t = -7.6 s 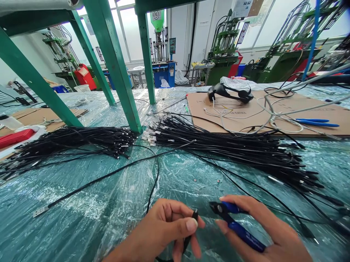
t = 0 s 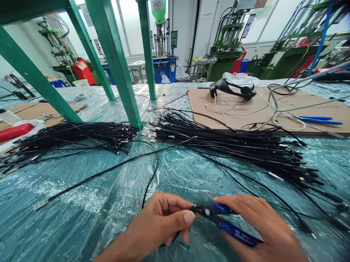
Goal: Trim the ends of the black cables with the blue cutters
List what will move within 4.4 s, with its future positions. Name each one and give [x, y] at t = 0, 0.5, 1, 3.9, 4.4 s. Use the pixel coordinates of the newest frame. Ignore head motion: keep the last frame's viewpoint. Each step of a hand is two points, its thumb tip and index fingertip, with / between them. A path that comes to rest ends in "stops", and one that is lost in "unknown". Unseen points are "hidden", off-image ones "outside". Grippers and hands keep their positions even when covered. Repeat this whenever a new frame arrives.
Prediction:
black cable with connector: [193, 210] [193, 210] [193, 208] [189, 204] [186, 202]
left hand: [201, 209]/[201, 217] [200, 210]/[202, 220] [199, 206]/[204, 223] [199, 203]/[199, 211] [190, 196]/[198, 215]

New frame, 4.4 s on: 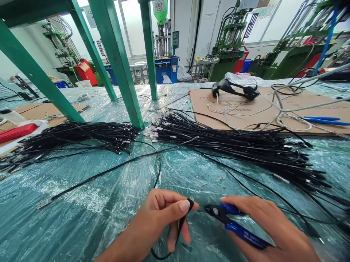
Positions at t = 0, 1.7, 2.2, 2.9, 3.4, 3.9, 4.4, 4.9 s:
blue-handled flush cutters: [231, 222] hidden hidden [237, 213] [270, 208] [277, 212] [273, 208] [266, 209]
black cable with connector: [189, 204] [194, 212] [190, 209] [200, 193] [230, 198] [237, 213] stops
left hand: [192, 198]/[201, 217] [200, 207]/[202, 221] [197, 206]/[201, 223] [212, 181]/[213, 199] [258, 207]/[248, 211] [257, 228]/[255, 235] [248, 226]/[247, 237] [241, 226]/[244, 240]

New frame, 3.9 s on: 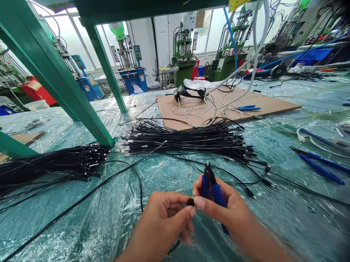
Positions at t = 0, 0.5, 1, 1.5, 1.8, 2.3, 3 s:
blue-handled flush cutters: [212, 191] [210, 189] [208, 191] [216, 178] [214, 187] [218, 189] [221, 191]
left hand: [203, 209]/[205, 215] [198, 210]/[200, 220] [196, 212]/[198, 223] [198, 205]/[205, 211] [200, 206]/[207, 214] [208, 209]/[208, 213] [205, 214]/[210, 213]
right hand: [194, 194]/[195, 190] [195, 198]/[194, 190] [188, 196]/[191, 194] [200, 176]/[202, 178] [194, 187]/[196, 187] [197, 192]/[197, 190] [199, 196]/[198, 193]

